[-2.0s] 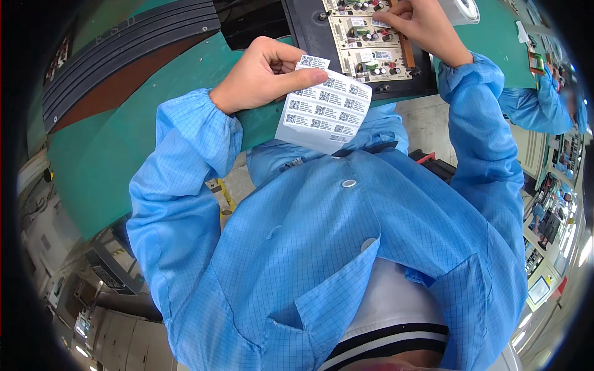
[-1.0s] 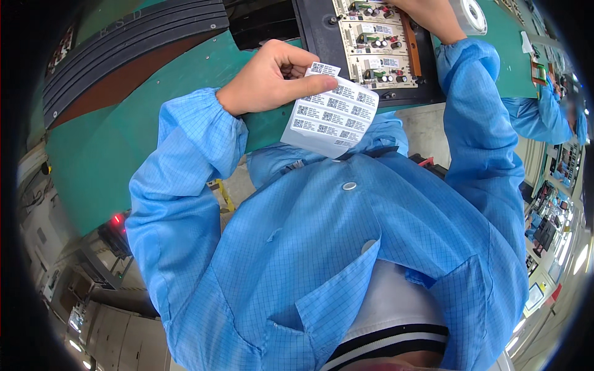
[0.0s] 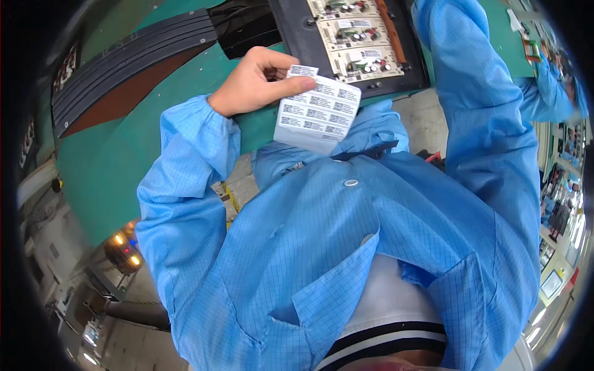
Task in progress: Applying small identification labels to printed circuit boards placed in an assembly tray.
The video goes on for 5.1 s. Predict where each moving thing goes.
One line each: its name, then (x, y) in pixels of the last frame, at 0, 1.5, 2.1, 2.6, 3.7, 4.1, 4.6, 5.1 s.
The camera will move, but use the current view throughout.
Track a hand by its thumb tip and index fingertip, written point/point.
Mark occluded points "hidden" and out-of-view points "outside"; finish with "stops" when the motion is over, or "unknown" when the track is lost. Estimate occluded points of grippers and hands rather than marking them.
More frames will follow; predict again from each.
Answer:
white QR label sheet: (317, 112) (340, 116) (325, 69) (318, 52) (297, 33) (280, 24) (281, 29) (281, 23)
cream circuit board panel: (355, 32) (355, 32) (355, 32) (355, 32) (355, 32) (350, 16) (349, 8) outside
brown clamp bar: (390, 26) (420, 27) stops
left hand: (312, 88)/(311, 87) (333, 106)/(325, 96) (310, 37)/(299, 31) (298, 20)/(296, 23) outside outside stops
right hand: outside (407, 67)/(415, 30) (415, 27)/(396, 12) outside outside (354, 37)/(347, 24) (333, 46)/(340, 31) outside

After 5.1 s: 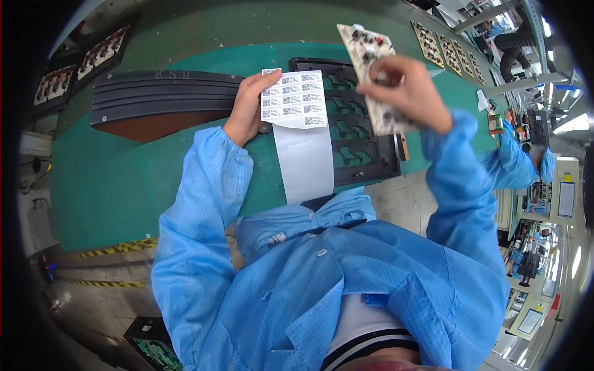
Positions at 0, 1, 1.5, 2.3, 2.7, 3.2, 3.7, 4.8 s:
white QR label sheet: (295, 109) (314, 136) (211, 223) (208, 224) (202, 228) (211, 225) (366, 203) (358, 222)
cream circuit board panel: (379, 79) (390, 35) (390, 35) (390, 35) (390, 35) (390, 35) (390, 35) hidden
cream circuit board panel: (103, 51) (103, 51) (103, 51) (111, 48) (123, 42) (175, 25) (167, 21) (344, 124)
black assembly tray: (104, 53) (104, 53) (104, 53) (112, 51) (123, 45) (175, 28) (170, 21) (338, 129)
left hand: (277, 71)/(288, 78) (304, 107)/(306, 113) (68, 117)/(67, 117) (85, 82)/(72, 93) (101, 71)/(85, 76) (122, 12)/(117, 20) (197, 32)/(181, 29) (288, 148)/(267, 140)
right hand: (363, 91)/(378, 81) (327, 127)/(313, 98) (220, 220)/(217, 212) (222, 227)/(217, 216) (215, 226)/(214, 218) (221, 231)/(216, 220) (366, 205)/(374, 193) (362, 223)/(364, 210)

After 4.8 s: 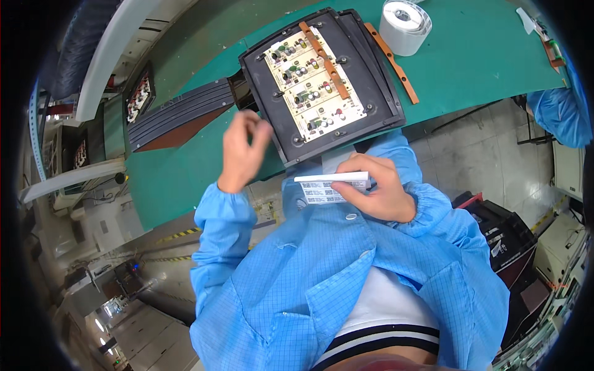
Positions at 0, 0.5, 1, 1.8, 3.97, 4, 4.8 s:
white QR label sheet: (329, 187) (320, 169) (329, 163) (325, 172) hidden hidden hidden
small white QR label: hidden hidden (308, 145) (319, 131) hidden hidden hidden
left hand: (273, 126)/(260, 123) (266, 104)/(256, 93) (315, 160)/(307, 158) (310, 170)/(301, 173) (376, 180)/(376, 176) stops
right hand: (336, 188)/(338, 175) (326, 164)/(334, 152) (326, 156)/(326, 140) (340, 165)/(323, 133) (319, 76)/(301, 47) (317, 76)/(301, 48) (307, 52)/(306, 30)

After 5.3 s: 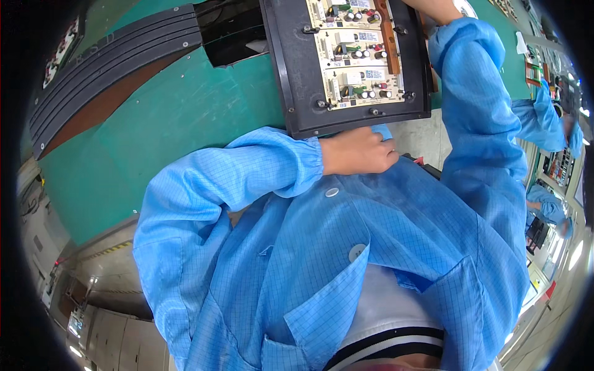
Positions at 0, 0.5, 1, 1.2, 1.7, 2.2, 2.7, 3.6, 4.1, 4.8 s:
cream circuit board panel: (356, 56) (356, 56) (356, 56) (356, 56) (356, 56) (356, 56) (356, 56) (356, 56) (358, 33) outside
brown clamp bar: (388, 35) (383, 32) (422, 11) (422, 15) (423, 26) stops
right hand: outside outside outside outside outside (342, 60)/(315, 36) (403, 21)/outside (354, 139)/(334, 116) (351, 113)/(360, 80) outside

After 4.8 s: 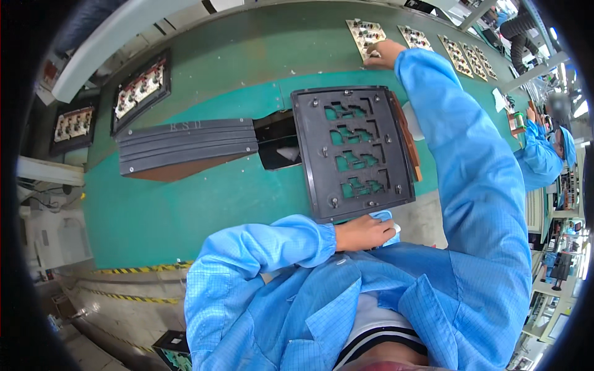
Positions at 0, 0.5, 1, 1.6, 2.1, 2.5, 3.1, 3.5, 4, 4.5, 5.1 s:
white QR label sheet: (396, 228) (403, 239) (399, 227) (398, 224) (390, 235) (384, 250) (371, 231) (365, 228) (367, 235) (373, 239) (360, 231)
cream circuit board panel: (368, 41) (384, 53) (384, 53) (384, 53) (384, 53) hidden hidden hidden hidden hidden hidden
cream circuit board panel: (140, 89) (140, 89) (133, 86) (208, 75) (333, 85) (356, 145) (358, 156) stops
black assembly tray: (141, 92) (141, 92) (138, 82) (191, 51) (340, 93) (355, 148) (352, 162) stops
brown clamp bar: hidden hidden hidden hidden (339, 77) (369, 127) (381, 146) stops
small white QR label: hidden hidden hidden hidden hidden hidden hidden (344, 227) (372, 197) (375, 172) (387, 160)
small white QR label: hidden hidden hidden hidden hidden hidden hidden hidden hidden (357, 184) (382, 162)
small white QR label: hidden hidden hidden hidden hidden hidden hidden hidden hidden (354, 205) (376, 184)
left hand: (382, 239)/(384, 234) (387, 249)/(381, 243) (191, 63)/(179, 55) (208, 68)/(198, 56) (314, 126)/(311, 114) (340, 215)/(330, 216) (358, 232)/(350, 227) (352, 232)/(336, 239) (354, 237)/(333, 247) (353, 236)/(333, 248) (349, 235)/(335, 240)
right hand: (363, 63)/(369, 54) (411, 252)/(410, 233) (407, 225)/(408, 214) (401, 235)/(408, 209) (396, 244)/(402, 220) (390, 265)/(393, 242) (387, 231)/(390, 220) (384, 228)/(385, 221) (385, 219)/(379, 194) (383, 232)/(385, 178) (395, 212)/(397, 163)

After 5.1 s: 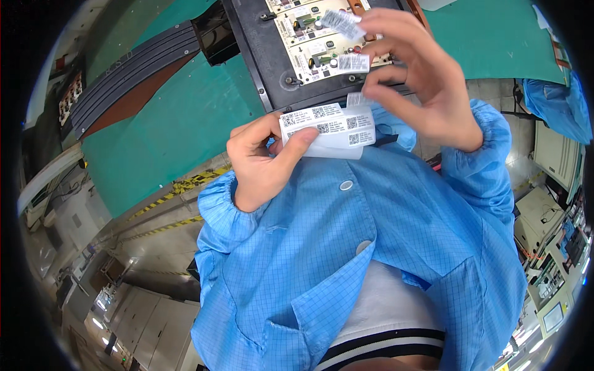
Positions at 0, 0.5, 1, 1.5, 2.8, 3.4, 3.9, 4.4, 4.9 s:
white QR label sheet: (329, 129) (402, 133) (396, 132) (396, 133) (395, 134) (398, 136) stops
brown clamp bar: (356, 6) (356, 6) (356, 6) (356, 6) (356, 6) (356, 6) (351, 0) outside hidden
small white QR label: (349, 30) hidden hidden hidden hidden outside stops
small white QR label: (354, 63) (332, 10) outside (327, 7) stops
small white QR label: (355, 99) (340, 39) (323, 34) (344, 39) stops
left hand: (312, 135)/(294, 141) (379, 142)/(380, 136) (375, 143)/(383, 132) (376, 142)/(383, 132) (376, 141)/(381, 133) (376, 142)/(391, 132) stops
right hand: (371, 103)/(359, 24) (346, 34)/outside (311, 13)/outside (326, 6)/outside outside outside outside outside outside

